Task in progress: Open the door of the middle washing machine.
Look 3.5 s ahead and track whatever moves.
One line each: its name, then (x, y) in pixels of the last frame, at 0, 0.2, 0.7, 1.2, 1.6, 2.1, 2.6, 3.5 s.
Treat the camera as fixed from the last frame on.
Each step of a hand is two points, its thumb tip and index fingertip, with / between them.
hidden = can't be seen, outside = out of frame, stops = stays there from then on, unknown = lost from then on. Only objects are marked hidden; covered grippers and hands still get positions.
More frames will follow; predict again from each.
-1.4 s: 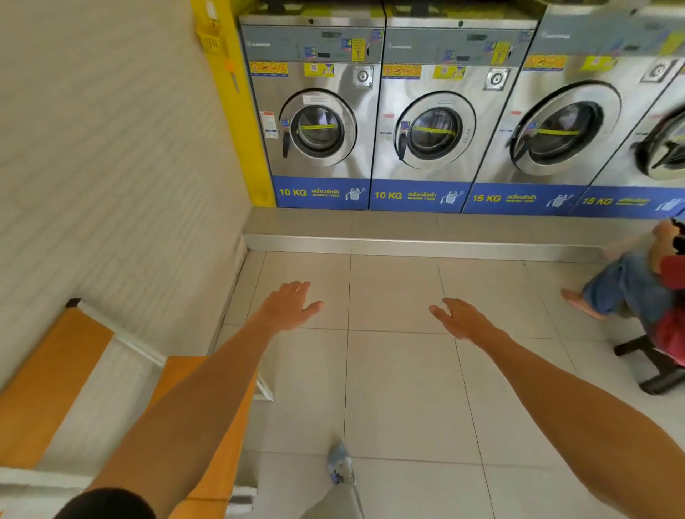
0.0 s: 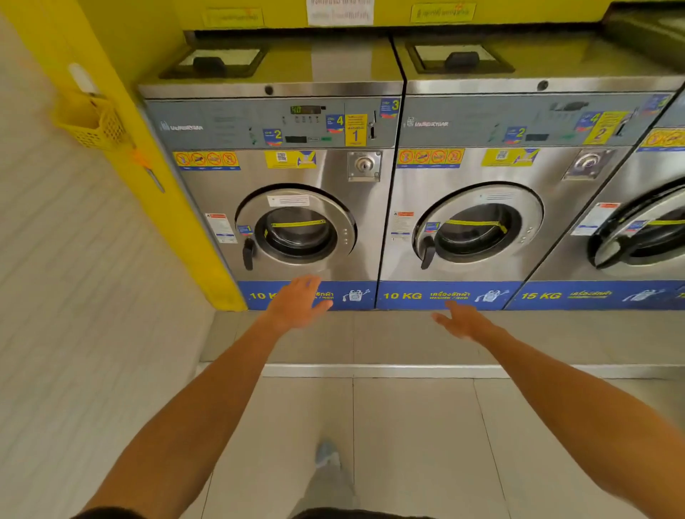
round steel washing machine door with black handle: (477, 225) (477, 225) (477, 225) (486, 225) (487, 226) (487, 233) (492, 246) (507, 260)
left hand: (329, 302)/(317, 279) (337, 261)/(331, 241) (400, 213)/(405, 194) (399, 209)/(417, 190) (397, 201)/(419, 185) (396, 201)/(416, 186) (395, 208)/(415, 188) (403, 225)/(411, 197)
right hand: (435, 314)/(448, 302) (429, 282)/(444, 274) (436, 251)/(448, 245) (422, 247)/(433, 249) (424, 248)/(432, 247) (429, 262)/(438, 260) (453, 289)/(459, 288) (496, 324)/(508, 313)

